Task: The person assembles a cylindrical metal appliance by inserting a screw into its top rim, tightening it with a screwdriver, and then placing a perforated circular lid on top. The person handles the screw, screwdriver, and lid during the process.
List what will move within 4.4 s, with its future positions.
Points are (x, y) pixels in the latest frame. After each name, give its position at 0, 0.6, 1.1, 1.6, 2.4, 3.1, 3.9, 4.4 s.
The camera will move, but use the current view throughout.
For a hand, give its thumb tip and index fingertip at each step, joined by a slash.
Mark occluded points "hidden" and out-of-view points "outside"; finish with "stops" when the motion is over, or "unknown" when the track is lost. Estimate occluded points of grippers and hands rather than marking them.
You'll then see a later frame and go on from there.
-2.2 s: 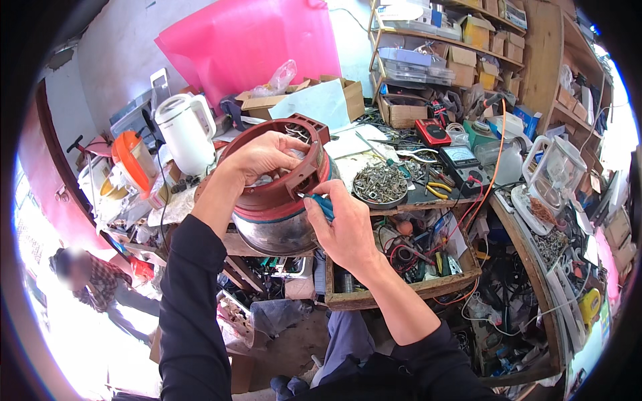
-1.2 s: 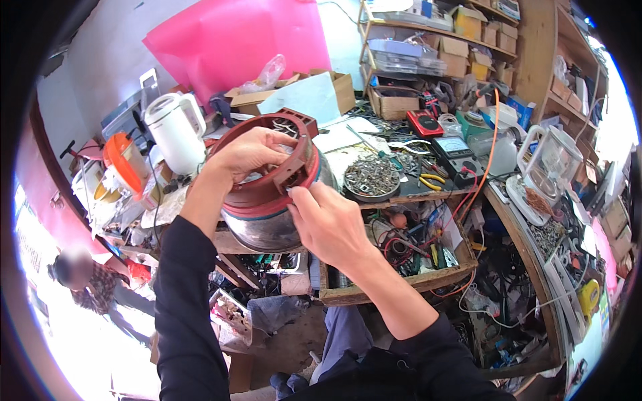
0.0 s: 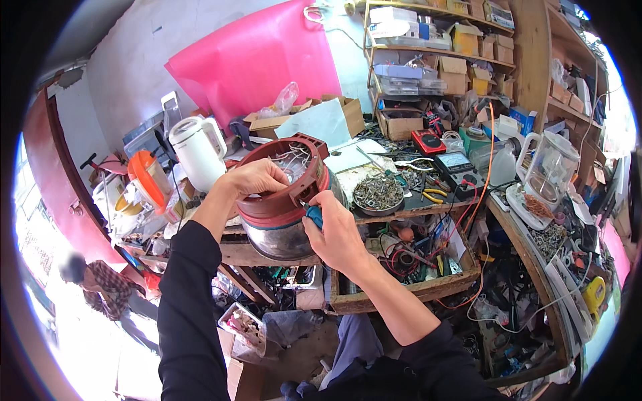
round reddish-brown perforated lid: hidden hidden hidden (226, 204) (226, 204) (226, 200) (201, 187) (193, 166)
left hand: (286, 195)/(291, 194) (290, 194)/(294, 194) (289, 192)/(290, 194) (256, 157)/(260, 161) (221, 209)/(210, 212) (216, 210)/(214, 215) (190, 196)/(190, 202) (181, 173)/(181, 178)
right hand: (308, 217)/(317, 202) (307, 206)/(318, 209) (313, 199)/(305, 214) (374, 256)/(380, 252) (396, 268)/(400, 259) (396, 270)/(401, 263) (395, 270)/(401, 263) (384, 247)/(389, 245)

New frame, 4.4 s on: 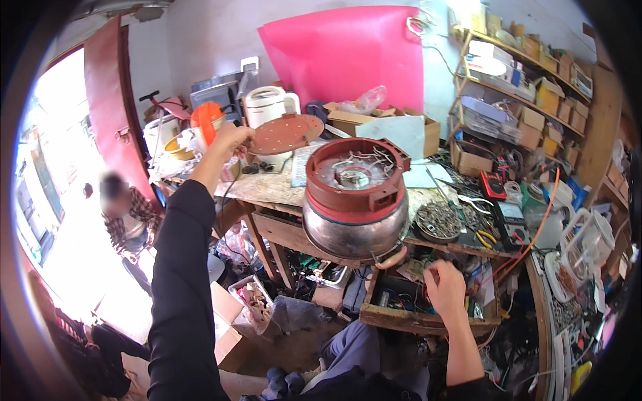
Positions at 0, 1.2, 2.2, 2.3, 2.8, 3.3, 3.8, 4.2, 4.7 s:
round reddish-brown perforated lid: (285, 134) (358, 159) (352, 142) (351, 136) (347, 151) (346, 157) (344, 161) (357, 161) (366, 163)
left hand: (255, 135)/(252, 140) (323, 147)/(317, 157) (327, 126)/(317, 139) (327, 119)/(317, 131) (332, 136)/(324, 145) (332, 141)/(326, 151) (329, 142)/(323, 152) (327, 142)/(323, 143) (322, 143)/(315, 146)
right hand: (428, 272)/(433, 271) (392, 162)/(400, 149) (396, 144)/(401, 140) (396, 139)/(402, 137) (384, 164)/(395, 155) (385, 180)/(390, 165) (378, 187)/(386, 177) (376, 190)/(387, 186) (392, 181)/(398, 169)

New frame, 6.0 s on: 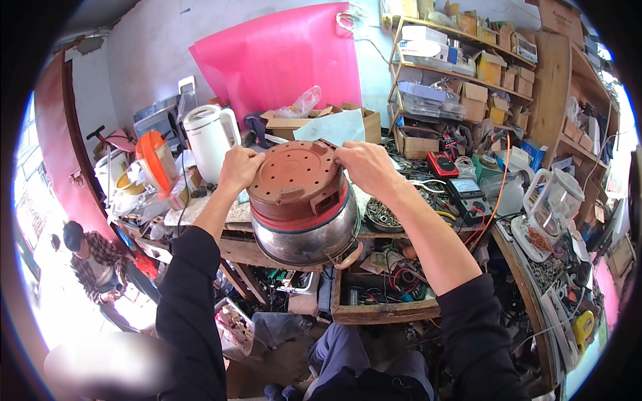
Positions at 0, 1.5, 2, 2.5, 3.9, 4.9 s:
left hand: (262, 155)/(257, 159) (260, 154)/(254, 156) (244, 161)/(249, 156) (248, 166)/(248, 161) (264, 246)/(257, 227) (288, 191)/(287, 182)
right hand: (346, 162)/(342, 160) (344, 156)/(340, 156) (347, 161)/(344, 159) (342, 159)/(340, 156) (330, 152)/(332, 148) (335, 157)/(340, 155)

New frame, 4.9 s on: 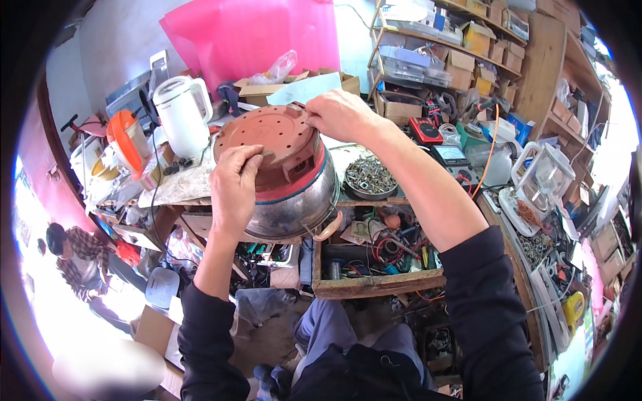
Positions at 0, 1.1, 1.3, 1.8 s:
right hand: (310, 120)/(316, 118) (309, 119)/(315, 117) (309, 120)/(314, 117) (341, 154)/(346, 154)

